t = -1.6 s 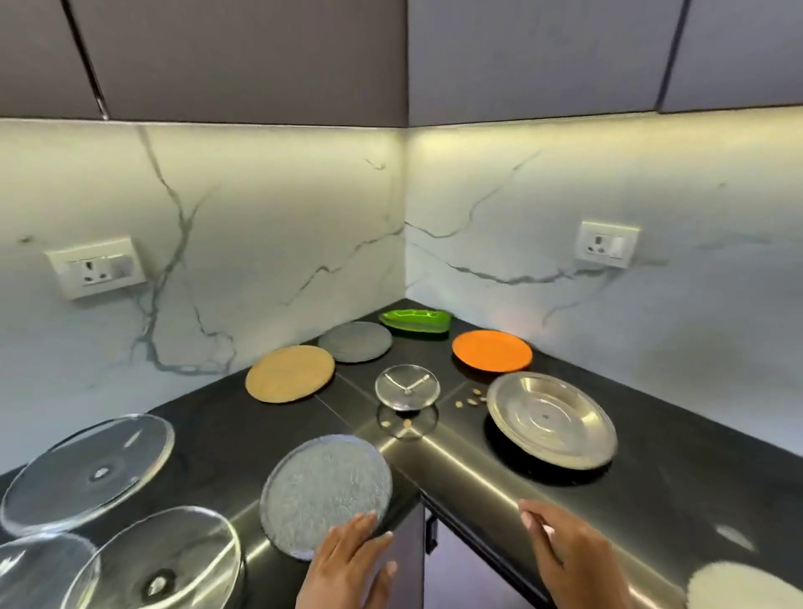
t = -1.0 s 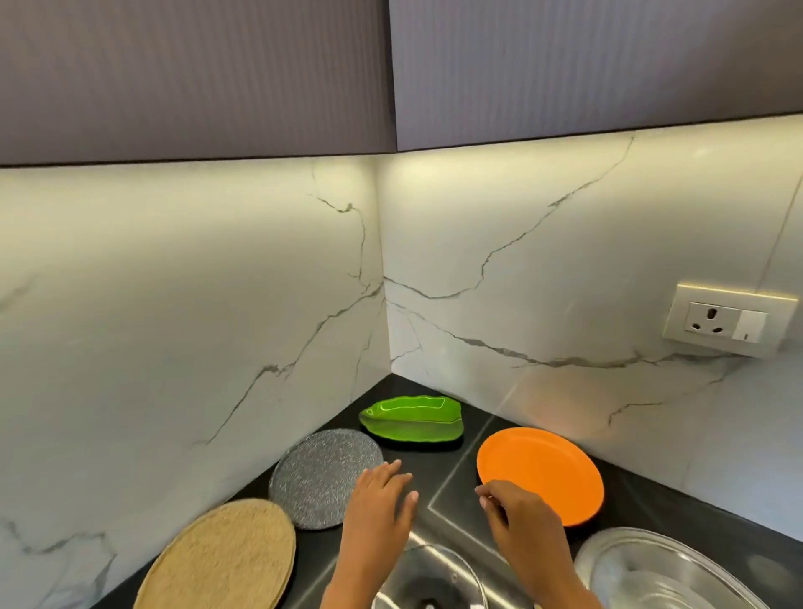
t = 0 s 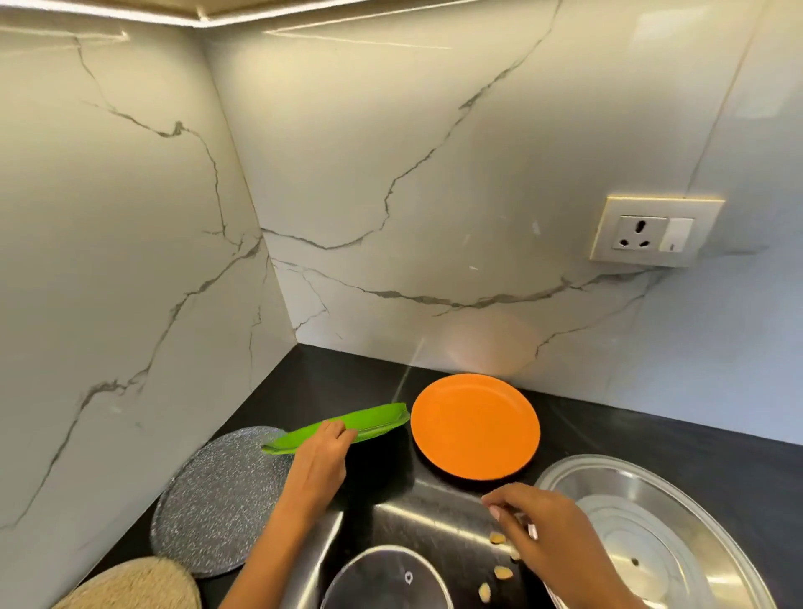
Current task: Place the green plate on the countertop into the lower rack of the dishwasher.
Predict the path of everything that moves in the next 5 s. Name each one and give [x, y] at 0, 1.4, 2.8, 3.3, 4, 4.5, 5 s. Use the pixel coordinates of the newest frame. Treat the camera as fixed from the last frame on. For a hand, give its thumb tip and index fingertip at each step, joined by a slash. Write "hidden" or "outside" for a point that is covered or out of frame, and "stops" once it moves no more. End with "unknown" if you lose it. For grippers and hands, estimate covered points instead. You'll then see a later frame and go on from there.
green leaf-shaped plate: [339, 428] hidden outside outside outside outside outside

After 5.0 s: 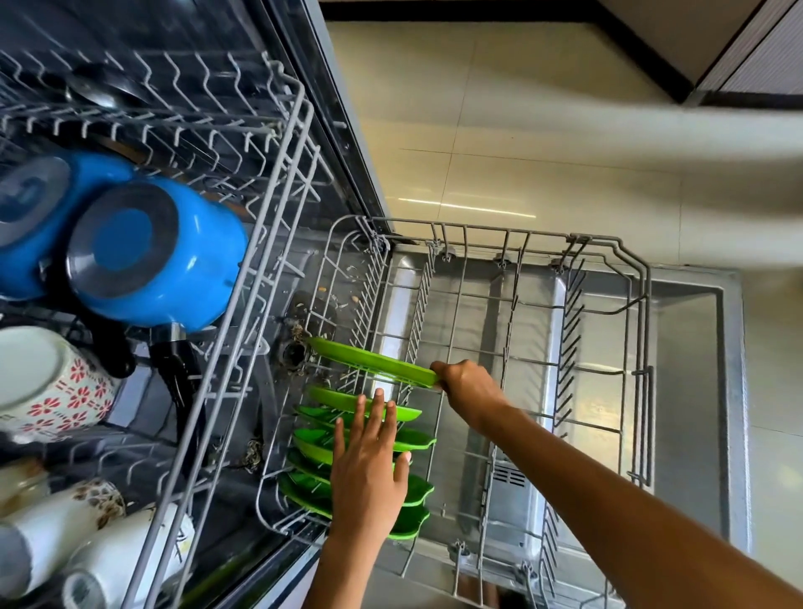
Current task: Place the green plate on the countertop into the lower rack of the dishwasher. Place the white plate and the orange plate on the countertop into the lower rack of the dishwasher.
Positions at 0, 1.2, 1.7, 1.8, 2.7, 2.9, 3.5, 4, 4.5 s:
small white plate: hidden hidden hidden hidden hidden hidden hidden [483, 301] [405, 302]
left hand: [406, 463]/[392, 402] [389, 543]/[388, 500] unknown
right hand: [449, 379]/[433, 374] [457, 444]/[441, 423] unknown

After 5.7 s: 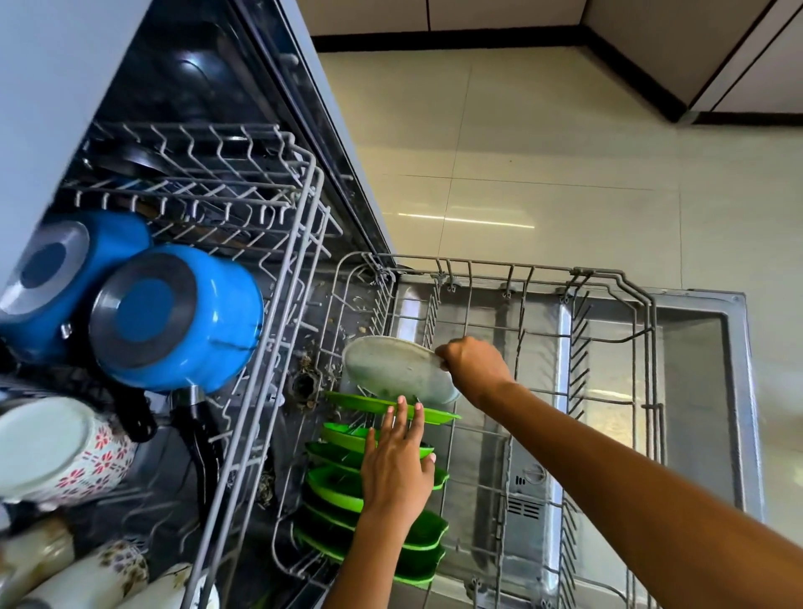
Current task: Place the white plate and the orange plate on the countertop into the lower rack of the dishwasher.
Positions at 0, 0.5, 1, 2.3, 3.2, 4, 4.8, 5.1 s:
orange plate: hidden hidden hidden hidden hidden hidden [558, 467] [506, 365]
left hand: [433, 443]/[418, 389] [435, 438]/[425, 404] unknown
right hand: [454, 360]/[441, 355] [479, 393]/[466, 381] unknown

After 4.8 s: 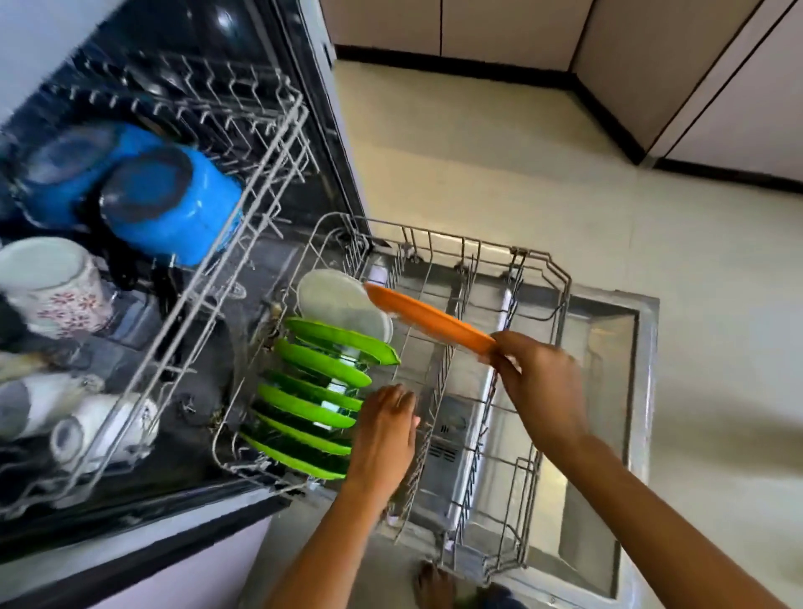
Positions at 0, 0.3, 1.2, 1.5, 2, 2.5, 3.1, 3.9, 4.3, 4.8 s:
orange plate: [433, 321] [415, 273] [377, 243] [369, 248] [367, 269] [370, 272] [372, 276] [354, 270] stops
left hand: [412, 438]/[409, 409] [402, 390]/[397, 365] [375, 348]/[369, 310] [373, 351]/[371, 312] [371, 356]/[369, 314] [378, 332]/[373, 292] [380, 330]/[374, 289] [380, 327]/[379, 286] [348, 365]/[358, 345] unknown
right hand: [488, 356]/[487, 352] [464, 297]/[465, 297] [407, 238]/[399, 224] [393, 240]/[385, 228] [385, 254]/[373, 241] [396, 258]/[382, 240] [395, 262]/[384, 246] [423, 283]/[405, 254] [425, 316]/[405, 313] unknown

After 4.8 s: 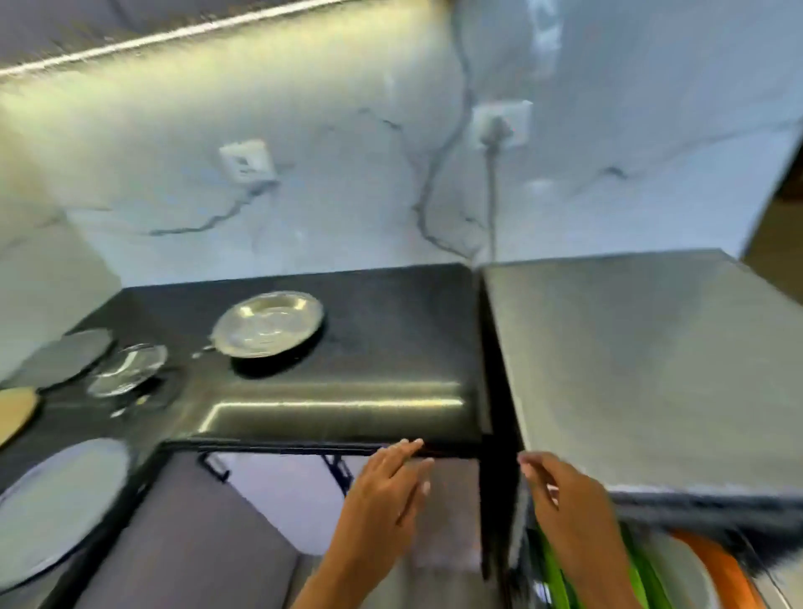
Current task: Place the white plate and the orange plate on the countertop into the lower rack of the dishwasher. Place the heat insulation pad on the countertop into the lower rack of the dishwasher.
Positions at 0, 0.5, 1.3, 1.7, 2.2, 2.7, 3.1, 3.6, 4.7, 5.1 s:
gray speckled round insulation pad: [53, 509] [53, 509] [25, 487] [309, 439] outside outside outside outside [741, 580] [750, 583]
left hand: [424, 484]/[436, 468] [131, 484]/[141, 480] [1, 495]/[25, 478] [245, 443]/[270, 443] outside outside outside outside [688, 604]/outside [705, 607]/outside
right hand: [520, 471]/[511, 463] [245, 410]/[237, 406] [219, 434]/[210, 431] [447, 464]/[439, 459] outside outside outside outside outside/[778, 606] outside

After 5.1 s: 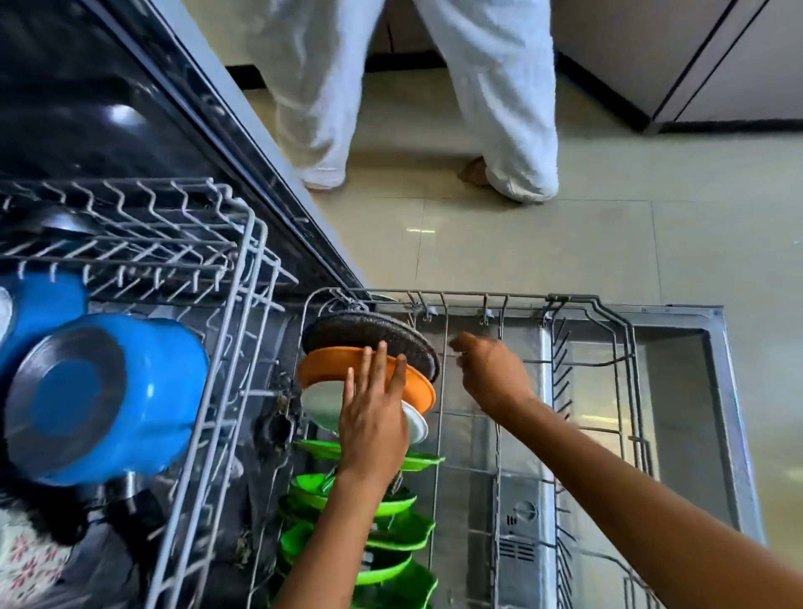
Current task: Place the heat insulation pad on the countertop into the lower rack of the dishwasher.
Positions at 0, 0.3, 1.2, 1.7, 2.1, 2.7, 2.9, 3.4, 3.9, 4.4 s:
left hand: [392, 413]/[399, 360] [421, 474]/[419, 406] unknown
right hand: [464, 359]/[449, 338] [506, 439]/[488, 428] unknown

